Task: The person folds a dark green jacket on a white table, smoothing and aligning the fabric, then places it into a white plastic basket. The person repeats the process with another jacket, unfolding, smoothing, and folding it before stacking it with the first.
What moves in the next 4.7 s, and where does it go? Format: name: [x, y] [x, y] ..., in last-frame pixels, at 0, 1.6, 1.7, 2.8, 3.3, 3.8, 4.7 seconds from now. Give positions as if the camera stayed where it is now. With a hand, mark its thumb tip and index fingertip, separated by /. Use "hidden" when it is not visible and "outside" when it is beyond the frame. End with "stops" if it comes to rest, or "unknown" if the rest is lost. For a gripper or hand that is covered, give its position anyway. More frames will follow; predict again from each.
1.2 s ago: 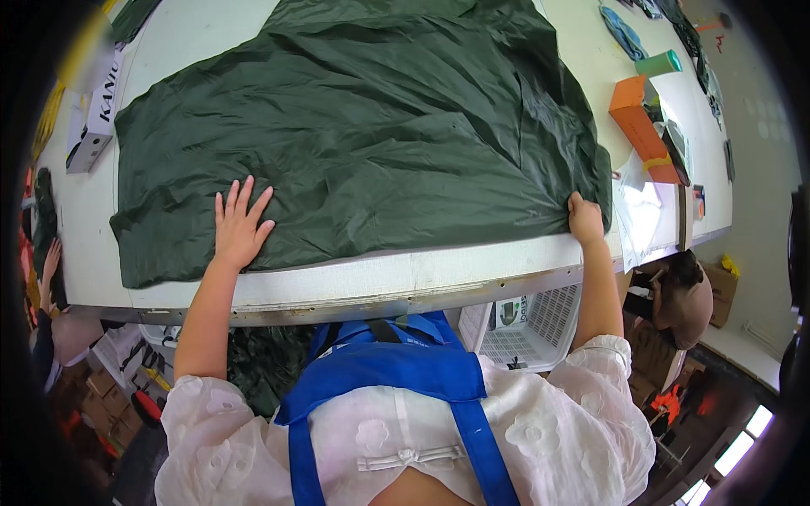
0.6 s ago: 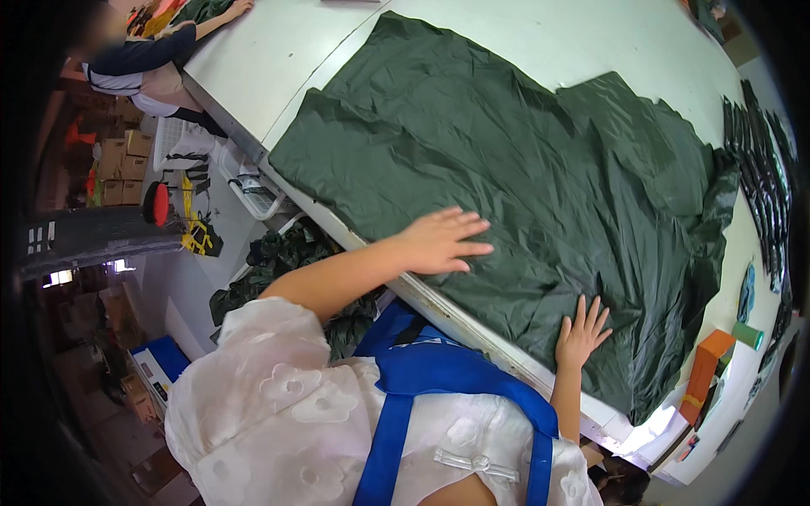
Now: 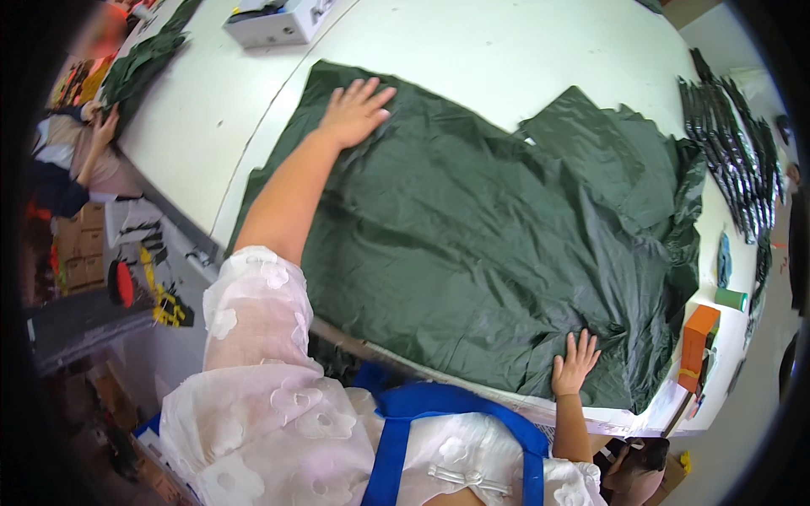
dark green jacket: [462, 247] [560, 283] [554, 283] [598, 301] [566, 286] [548, 305] [557, 305]
left hand: [377, 116]/[381, 93] [619, 271]/[635, 243] [621, 251]/[635, 224] [643, 222]/[651, 202] [547, 246]/[546, 219] [569, 291]/[570, 285] [564, 325]/[591, 264]
right hand: [557, 356]/[571, 335] [654, 331]/[662, 317] [655, 332]/[659, 322] [658, 328]/[665, 317] [589, 307]/[594, 284] [593, 332]/[602, 306] [618, 330]/[643, 315]

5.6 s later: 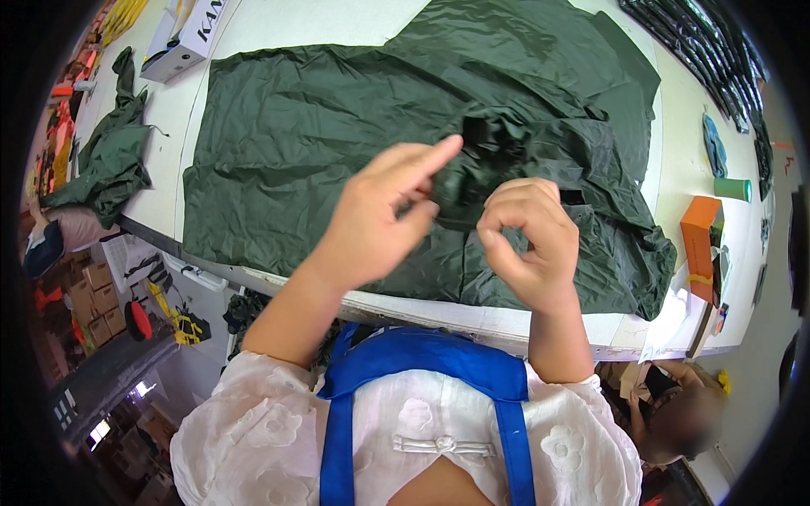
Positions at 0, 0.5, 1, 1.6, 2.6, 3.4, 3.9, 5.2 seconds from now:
dark green jacket: [411, 177] [425, 176] [419, 174] [425, 162] [425, 166] [447, 235] [490, 244] [334, 214]
left hand: [419, 207]/[457, 145] [380, 149]/[357, 121] [348, 104]/[345, 88] [324, 39]/[321, 45] [351, 71]/[357, 50] [360, 269]/[361, 230] [369, 258]/[370, 222] [220, 220]/[207, 201]
right hand: [486, 230]/[491, 229] [596, 121]/[596, 110] [584, 108]/[596, 117] [585, 108]/[597, 112] [590, 124]/[595, 110] [558, 304]/[559, 302] [663, 252]/[663, 245] [455, 259]/[468, 222]

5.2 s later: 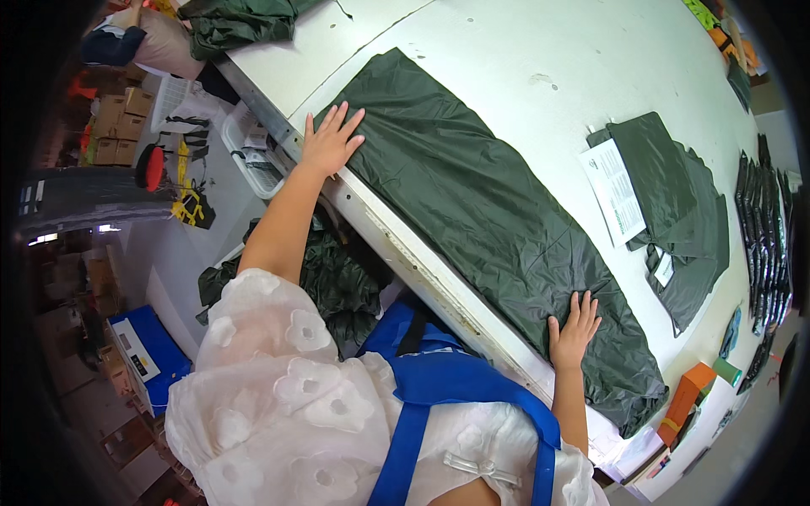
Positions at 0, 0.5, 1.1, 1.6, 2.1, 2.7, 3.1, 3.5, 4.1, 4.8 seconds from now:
dark green jacket: [494, 221] [487, 194] [462, 184] [433, 180] [437, 185] [463, 193] [524, 276] [518, 295] [496, 300] [498, 263]
left hand: [362, 139]/[361, 112] [421, 74]/[416, 64] [343, 122]/[323, 104] [337, 144]/[326, 132] [353, 165]/[356, 154] [402, 149]/[393, 124] [377, 153]/[375, 130] [351, 138]/[350, 118] [324, 132]/[326, 112] [354, 128]/[348, 119]
right hand: [551, 318]/[578, 296] [466, 243]/[472, 211] [428, 142]/[415, 114] [393, 87]/[377, 81] [420, 104]/[410, 102] [439, 127]/[424, 103] [641, 285]/[657, 275] [640, 426]/[643, 428] [650, 411]/[649, 407] [682, 408]/[685, 402]

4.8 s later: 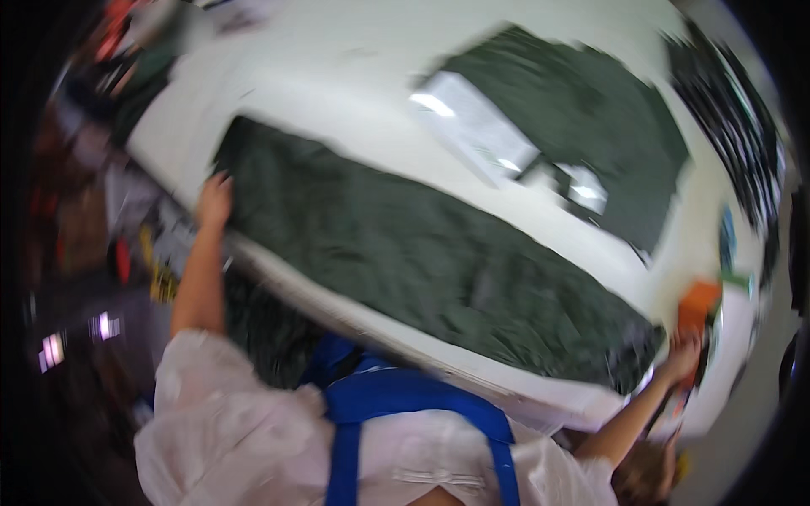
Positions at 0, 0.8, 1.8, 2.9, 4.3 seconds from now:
dark green jacket: [411, 250] [271, 203] [252, 195] [269, 203] [488, 277]
small red thread snips: hidden [240, 168] [246, 179] hidden [309, 119]
left hand: [227, 180]/[224, 174] [233, 188]/[231, 184] [231, 191]/[227, 191] [245, 206]/[244, 194] [422, 253]/[428, 211]
right hand: [692, 337]/[694, 329] [242, 176]/[242, 163] [243, 188]/[249, 176] [244, 161]/[230, 155] [607, 381]/[615, 379]

